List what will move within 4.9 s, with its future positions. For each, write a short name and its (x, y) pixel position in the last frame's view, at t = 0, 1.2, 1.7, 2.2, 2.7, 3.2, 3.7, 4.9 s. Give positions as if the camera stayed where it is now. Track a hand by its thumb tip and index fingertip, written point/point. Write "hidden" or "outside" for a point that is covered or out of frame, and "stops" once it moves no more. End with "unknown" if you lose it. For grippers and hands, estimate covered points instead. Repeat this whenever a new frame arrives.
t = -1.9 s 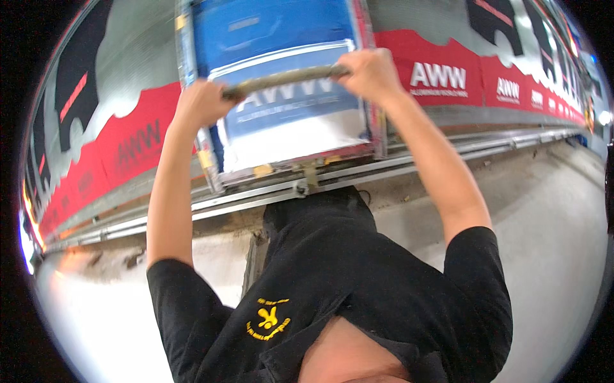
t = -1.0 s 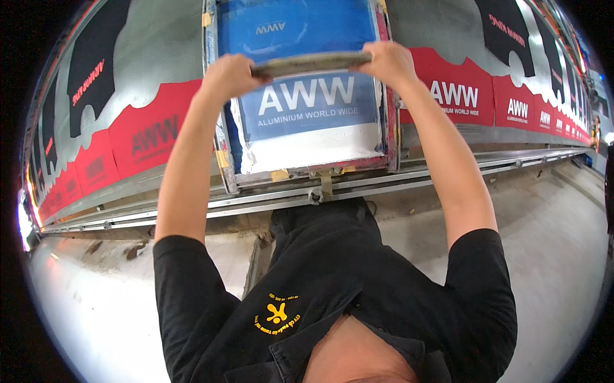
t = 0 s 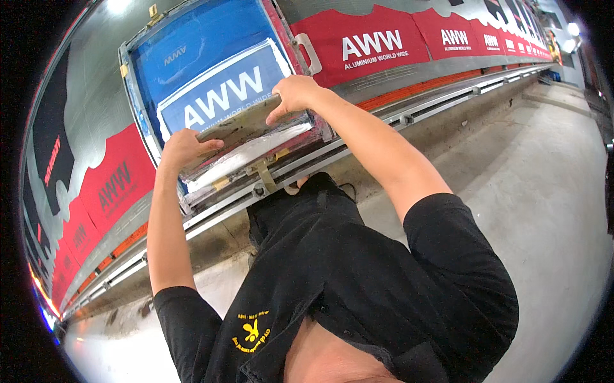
wooden squeegee: (242, 124) (241, 206) (150, 247) (116, 209) (105, 178) (138, 232) (128, 233) (108, 171)
blue printing screen in metal frame: (217, 80) (216, 105) (141, 165) (131, 165) stops
left hand: (222, 145)/(194, 147) (219, 228)/(216, 207) (141, 258)/(137, 244) (109, 221)/(109, 215) (100, 193)/(97, 192) (130, 245)/(122, 238) (120, 245)/(116, 244) (101, 189)/(96, 188)
right hand: (268, 120)/(282, 95) (287, 39)/(294, 42) (160, 134)/(168, 132) (147, 143)/(154, 137) (112, 170)/(118, 152) (159, 218)/(150, 212) (147, 224)/(141, 218) (122, 162)/(125, 149)

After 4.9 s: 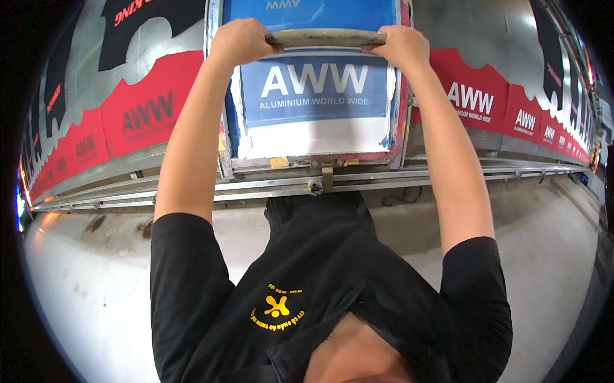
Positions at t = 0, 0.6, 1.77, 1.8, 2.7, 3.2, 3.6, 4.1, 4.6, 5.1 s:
wooden squeegee: (324, 38) (330, 140) (312, 87) (313, 100) (313, 155) (329, 68) (322, 41) (326, 145) (327, 141) (317, 43)
left hand: (278, 50)/(258, 43) (303, 154)/(273, 141) (280, 100)/(290, 83) (279, 110)/(289, 93) (275, 166)/(283, 144) (289, 78)/(291, 64) (277, 54)/(256, 48) (283, 158)/(268, 141) (277, 152)/(259, 142) (274, 55)/(254, 52)
right hand: (367, 48)/(380, 39) (367, 147)/(386, 134) (429, 55)/(425, 60) (430, 55)/(426, 60) (419, 57)/(415, 58) (418, 61)/(420, 61) (375, 47)/(387, 34) (384, 147)/(377, 137) (387, 149)/(385, 134) (363, 54)/(377, 42)

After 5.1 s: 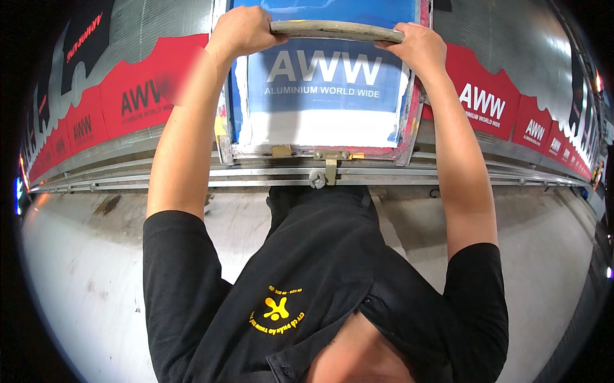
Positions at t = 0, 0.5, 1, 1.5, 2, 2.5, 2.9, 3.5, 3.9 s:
wooden squeegee: (331, 31) (334, 72) (334, 97) (311, 124) (321, 92) (323, 38) (317, 150) (330, 163) (324, 126)
left hand: (283, 39)/(263, 36) (285, 85)/(256, 80) (276, 103)/(274, 90) (279, 137)/(245, 121) (295, 105)/(258, 84) (280, 44)/(286, 34) (272, 154)/(289, 138) (287, 169)/(298, 145) (269, 136)/(287, 110)
right hand: (378, 45)/(394, 35) (382, 85)/(397, 77) (394, 101)/(391, 98) (353, 137)/(379, 119) (384, 91)/(397, 86) (429, 60)/(427, 63) (446, 63)/(440, 68) (454, 65)/(451, 62) (434, 52)/(435, 52)

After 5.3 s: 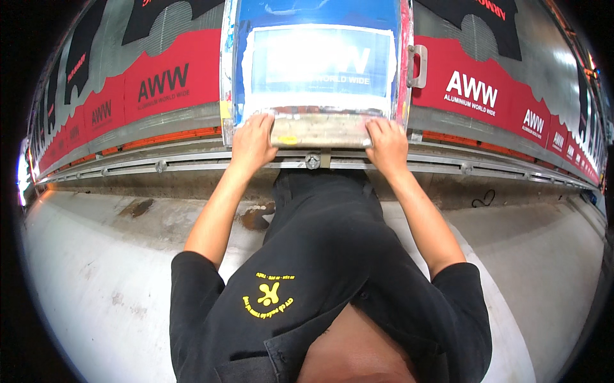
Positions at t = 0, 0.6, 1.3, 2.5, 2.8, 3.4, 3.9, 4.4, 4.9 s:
wooden squeegee: (320, 130) (322, 25) (322, 55) (331, 98) (316, 81) (309, 42) (310, 147) (319, 123) (321, 46)
left hand: (272, 140)/(271, 121) (280, 33)/(265, 31) (278, 65)/(261, 60) (304, 109)/(277, 91) (288, 88)/(268, 73) (280, 50)/(295, 38) (279, 151)/(290, 129) (284, 129)/(294, 110) (291, 53)/(297, 41)
right hand: (373, 144)/(369, 127) (362, 32)/(377, 26) (364, 62)/(380, 58) (360, 113)/(381, 92) (393, 52)/(395, 63) (414, 39)/(412, 44) (430, 40)/(426, 46) (426, 45)/(425, 48) (414, 46)/(419, 49)

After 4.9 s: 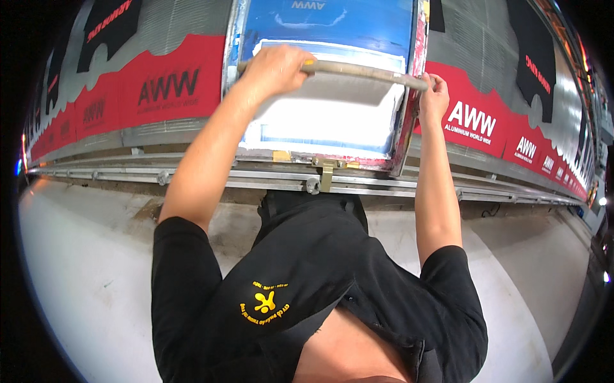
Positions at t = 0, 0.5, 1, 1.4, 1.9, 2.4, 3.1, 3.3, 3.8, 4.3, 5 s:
wooden squeegee: (336, 70) (340, 47) (328, 141) (327, 161) (341, 44) (329, 119) (332, 114) (333, 137) (331, 121) (329, 44) (321, 178)
blue printing screen in metal frame: (326, 56) (326, 56) (326, 56) (326, 56) (326, 56) (326, 56) (326, 56) (326, 56) (326, 56) (326, 56) (335, 64)
left hand: (303, 74)/(310, 61) (297, 51)/(284, 39) (281, 149)/(280, 129) (277, 167)/(275, 151) (298, 47)/(283, 41) (284, 125)/(279, 111) (283, 115)/(280, 104) (290, 145)/(279, 131) (305, 129)/(276, 110) (292, 47)/(287, 36) (281, 179)/(301, 164)
right hand: (425, 74)/(428, 77) (380, 60)/(393, 51) (378, 152)/(377, 140) (380, 173)/(379, 163) (380, 58)/(398, 53) (375, 127)/(383, 123) (381, 123)/(383, 115) (375, 145)/(386, 140) (366, 124)/(385, 116) (428, 73)/(427, 75) (452, 75)/(445, 79)

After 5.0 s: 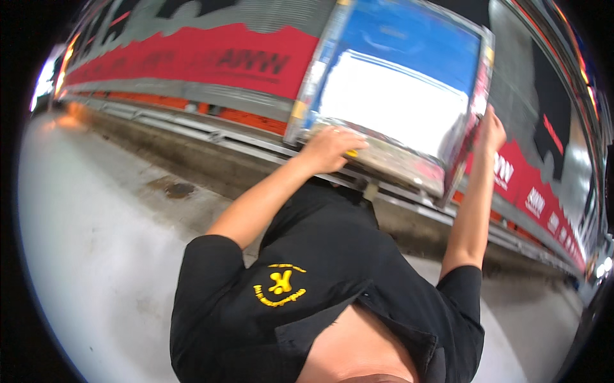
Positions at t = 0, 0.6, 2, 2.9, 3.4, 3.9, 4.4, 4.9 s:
wooden squeegee: (378, 161) (386, 133) (390, 120) (409, 64) (391, 120) (415, 61) (393, 131) (392, 118)
blue printing screen in metal frame: (401, 80) (394, 68) (392, 73) stops
left hand: (341, 155)/(365, 143) (359, 126)/(368, 114) (359, 118)/(344, 103) (379, 56)/(364, 48) (356, 111)/(349, 98) (384, 54)/(369, 45) (363, 127)/(348, 112) (375, 116)/(350, 96)
right hand: (489, 105)/(483, 109) (476, 103)/(472, 105) (427, 135)/(429, 130) (439, 85)/(448, 85) (429, 135)/(430, 131) (437, 80)/(452, 81) (419, 148)/(435, 146) (433, 122)/(439, 127)

